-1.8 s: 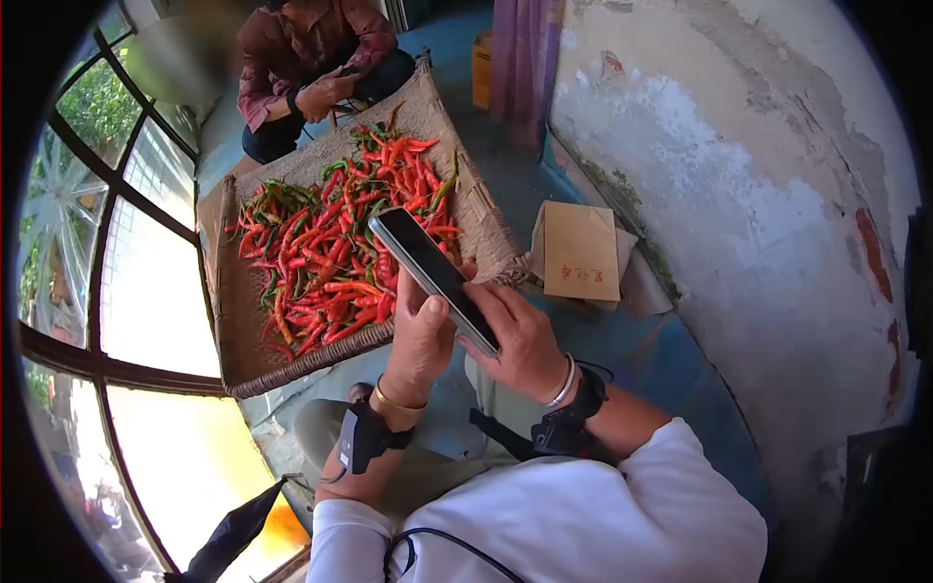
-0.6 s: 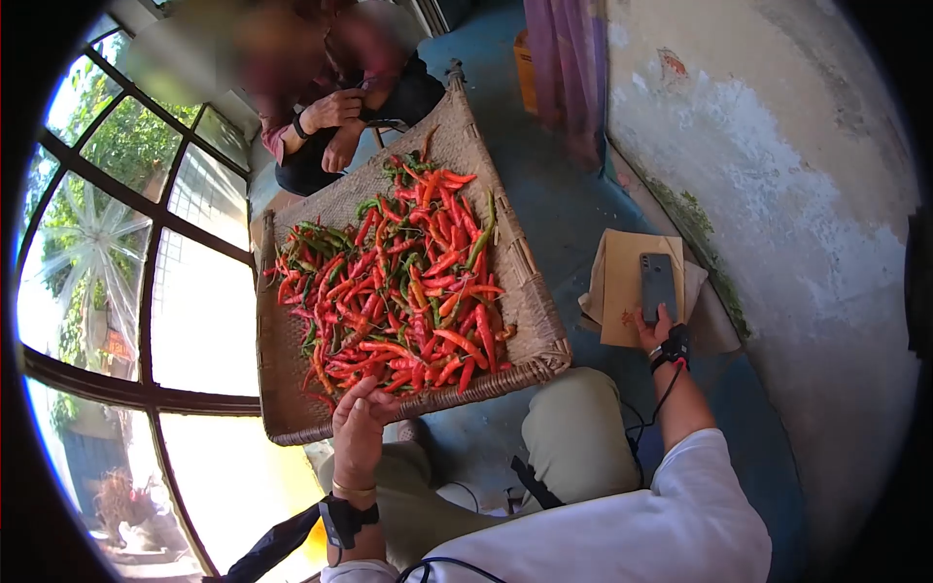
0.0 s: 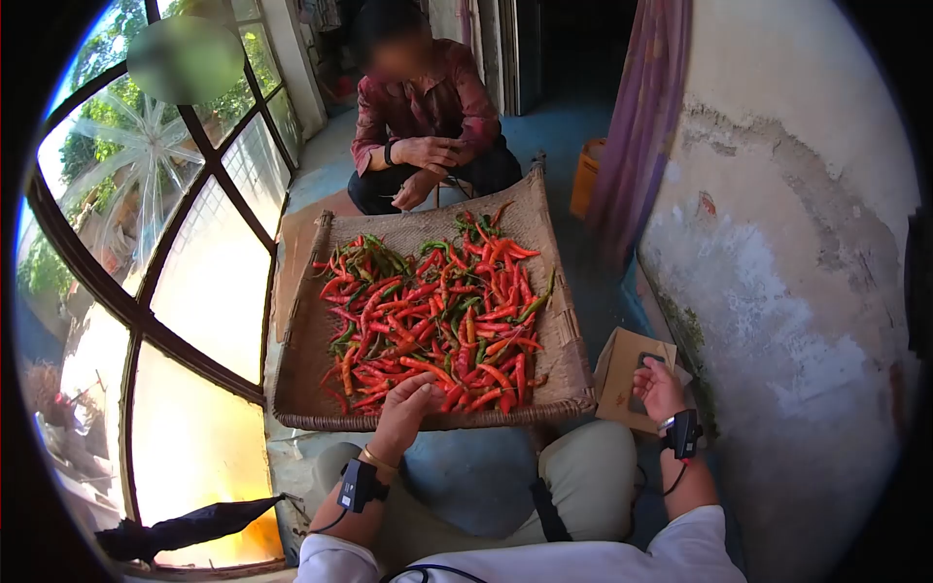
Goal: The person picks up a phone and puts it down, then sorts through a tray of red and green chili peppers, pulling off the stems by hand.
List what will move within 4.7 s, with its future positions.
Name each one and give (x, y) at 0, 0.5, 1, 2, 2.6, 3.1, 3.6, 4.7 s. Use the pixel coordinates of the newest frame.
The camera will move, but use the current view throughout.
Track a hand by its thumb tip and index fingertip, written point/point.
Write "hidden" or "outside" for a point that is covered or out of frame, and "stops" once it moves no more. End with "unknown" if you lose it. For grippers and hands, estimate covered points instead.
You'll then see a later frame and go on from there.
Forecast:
red chili pepper: hidden hidden hidden hidden hidden (408, 358) (382, 352) (413, 344)
left hand: (425, 387)/(432, 376) (399, 408)/(408, 396) (368, 366)/(375, 359) (401, 340)/(399, 330) (418, 374)/(426, 364) (401, 342)/(411, 340) (377, 331)/(383, 329) (409, 341)/(425, 337)
right hand: (657, 363)/(647, 363) (523, 423)/(507, 420) (413, 329)/(404, 334) (436, 352)/(431, 352) (361, 436)/(340, 429) (366, 452)/(352, 447) (344, 451)/(326, 443) (418, 376)/(421, 386)

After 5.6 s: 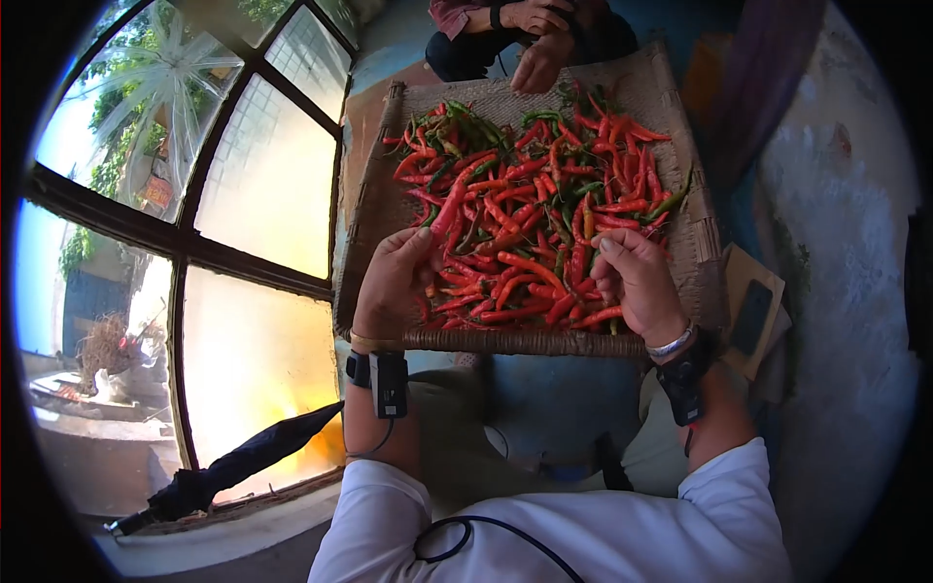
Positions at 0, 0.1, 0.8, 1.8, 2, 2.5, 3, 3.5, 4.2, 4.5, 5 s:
red chili pepper: (449, 208) (422, 206) (529, 187) hidden hidden hidden hidden hidden hidden hidden hidden
left hand: (431, 232)/(443, 248) (408, 226)/(420, 235) (511, 213)/(514, 190) (610, 269)/(619, 254) (565, 236)/(584, 233) (638, 372)/(678, 364) (625, 398)/(657, 390) (622, 405)/(642, 376) (548, 238)/(553, 239) (588, 273)/(596, 267) (593, 271)/(598, 289)
right hand: (607, 240)/(598, 245) (606, 243)/(597, 248) (625, 242)/(613, 248) (608, 264)/(610, 257) (590, 261)/(588, 256) (599, 245)/(605, 240) (598, 244)/(586, 244) (578, 249)/(577, 261) (603, 282)/(614, 281) (573, 235)/(578, 244) (609, 213)/(602, 228)

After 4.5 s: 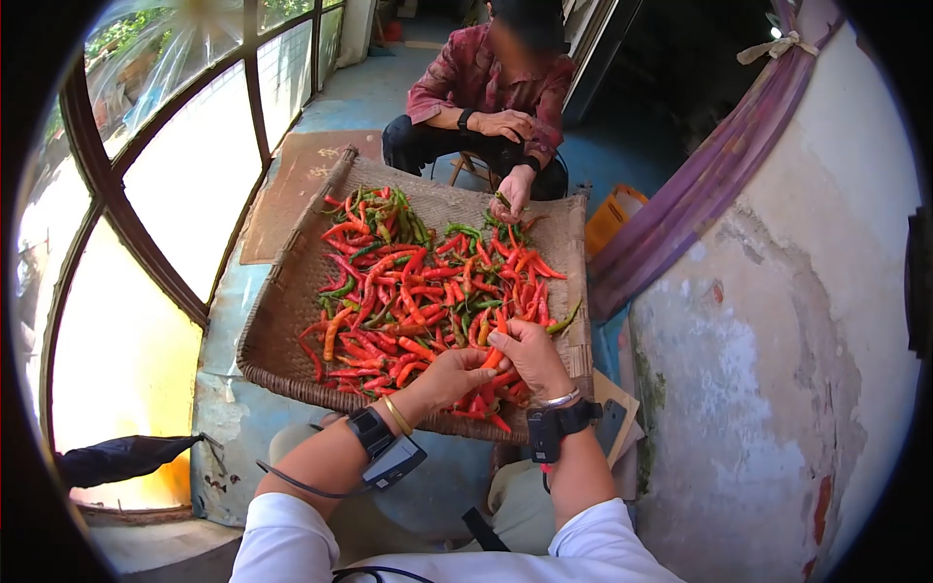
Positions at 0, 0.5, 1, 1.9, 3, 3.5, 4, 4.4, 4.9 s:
orange-red chili pepper: (494, 357) (505, 352) (474, 325) (457, 313) hidden hidden hidden hidden hidden
red chili pepper: hidden hidden hidden hidden hidden (491, 368) (458, 374) (502, 352) (498, 350)
left hand: (494, 368)/(499, 365) (497, 367)/(496, 382) (480, 355)/(487, 361) (461, 312)/(469, 327) (466, 319)/(472, 315) (493, 357)/(496, 356) (472, 321)/(471, 328) (491, 365)/(493, 359) (499, 360)/(495, 371)
right hand: (491, 336)/(491, 344) (518, 326)/(509, 336) (517, 363)/(505, 361) (495, 341)/(489, 328) (483, 388)/(490, 380) (499, 353)/(499, 365) (485, 360)/(478, 359) (520, 328)/(507, 334) (513, 326)/(502, 339)

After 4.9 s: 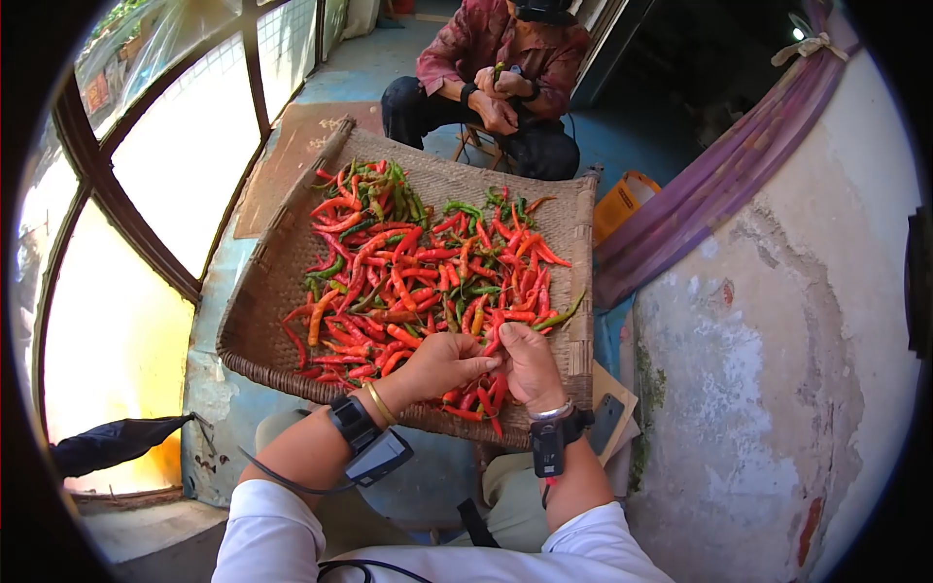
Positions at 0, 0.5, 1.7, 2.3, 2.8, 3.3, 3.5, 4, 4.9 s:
red chili pepper: (493, 343) (407, 242) stops
red chili pepper: hidden (446, 369) (501, 339) (437, 248) (385, 243) stops
red chili pepper: hidden hidden hidden hidden (465, 380) (509, 341) (512, 338) (459, 350) (477, 329)
left hand: (491, 358)/(487, 369) (376, 245)/(396, 252) (481, 353)/(485, 351) (416, 261)/(434, 268) (455, 313)/(464, 319) (500, 367)/(505, 366) (505, 381)/(507, 375) (516, 445)/(545, 440) (511, 443)/(535, 434)
right hand: (509, 322)/(496, 335) (472, 369)/(477, 357) (537, 319)/(530, 341) (518, 327)/(514, 335) (491, 378)/(508, 375) (520, 325)/(513, 332) (521, 321)/(515, 328) (472, 326)/(468, 335) (486, 311)/(481, 317)

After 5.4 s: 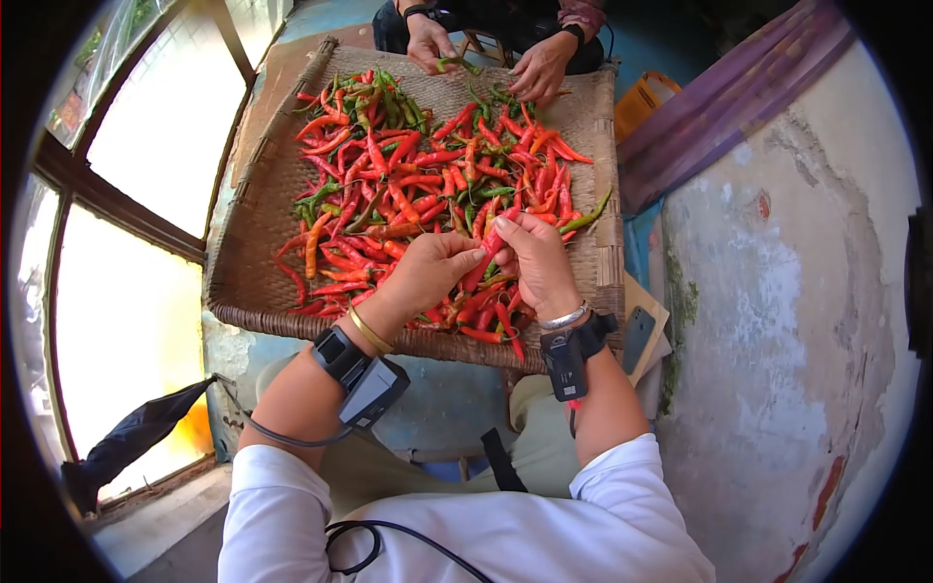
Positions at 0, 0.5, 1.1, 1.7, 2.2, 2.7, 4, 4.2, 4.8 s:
red chili pepper: (488, 251) (457, 207) (302, 151) (302, 151) (302, 151) hidden hidden hidden hidden
red chili pepper: hidden hidden hidden (515, 259) (495, 247) hidden hidden hidden hidden
left hand: (481, 254)/(484, 257) (446, 243)/(442, 257) (471, 250)/(478, 245) (490, 284)/(501, 264) (485, 289)/(483, 303) (392, 195)/(389, 191) (466, 276)/(467, 269) (466, 287)/(454, 281) (384, 176)/(385, 182)
right hand: (502, 217)/(497, 229) (540, 207)/(527, 228) (498, 307)/(488, 311) (521, 252)/(503, 240) (532, 217)/(528, 227) (537, 214)/(530, 224) (490, 230)/(480, 241) (517, 217)/(500, 231) (528, 218)/(515, 218)

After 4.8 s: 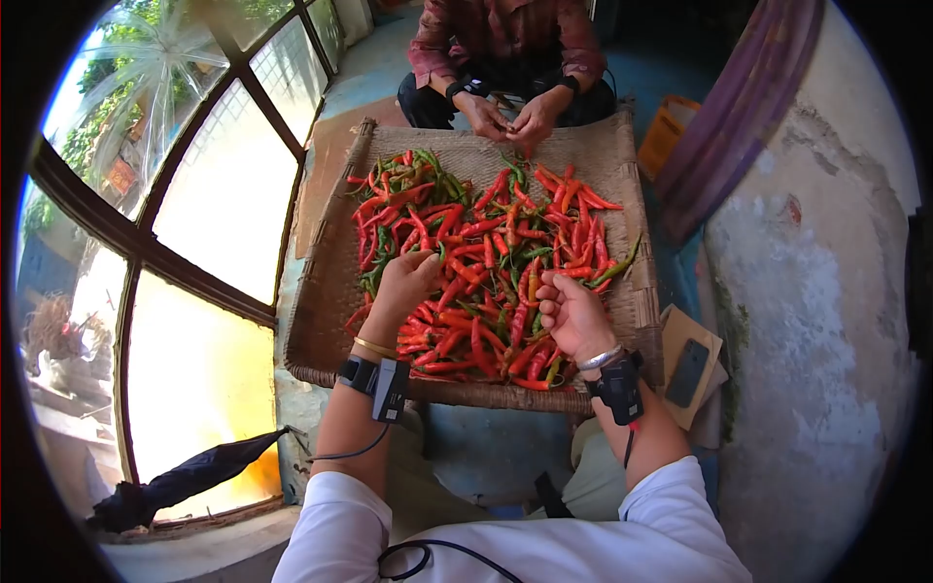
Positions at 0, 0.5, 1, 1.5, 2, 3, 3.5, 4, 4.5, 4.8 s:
green chili pepper: hidden hidden (524, 289) (519, 304) (378, 214) (376, 218) (376, 218) (376, 218) hidden hidden
left hand: (430, 253)/(433, 256) (433, 293)/(425, 282) (516, 304)/(517, 315) (508, 327)/(509, 330) (388, 243)/(408, 246) (469, 282)/(473, 278) (479, 341)/(488, 333) (456, 349)/(457, 342) (459, 279)/(461, 276) (487, 299)/(493, 295)
right hand: (558, 276)/(547, 277) (555, 276)/(545, 278) (528, 290)/(522, 297) (548, 277)/(538, 284) (571, 270)/(565, 267) (477, 326)/(469, 323) (539, 281)/(531, 283) (524, 296)/(517, 299) (496, 308)/(486, 317) (505, 301)/(496, 316)

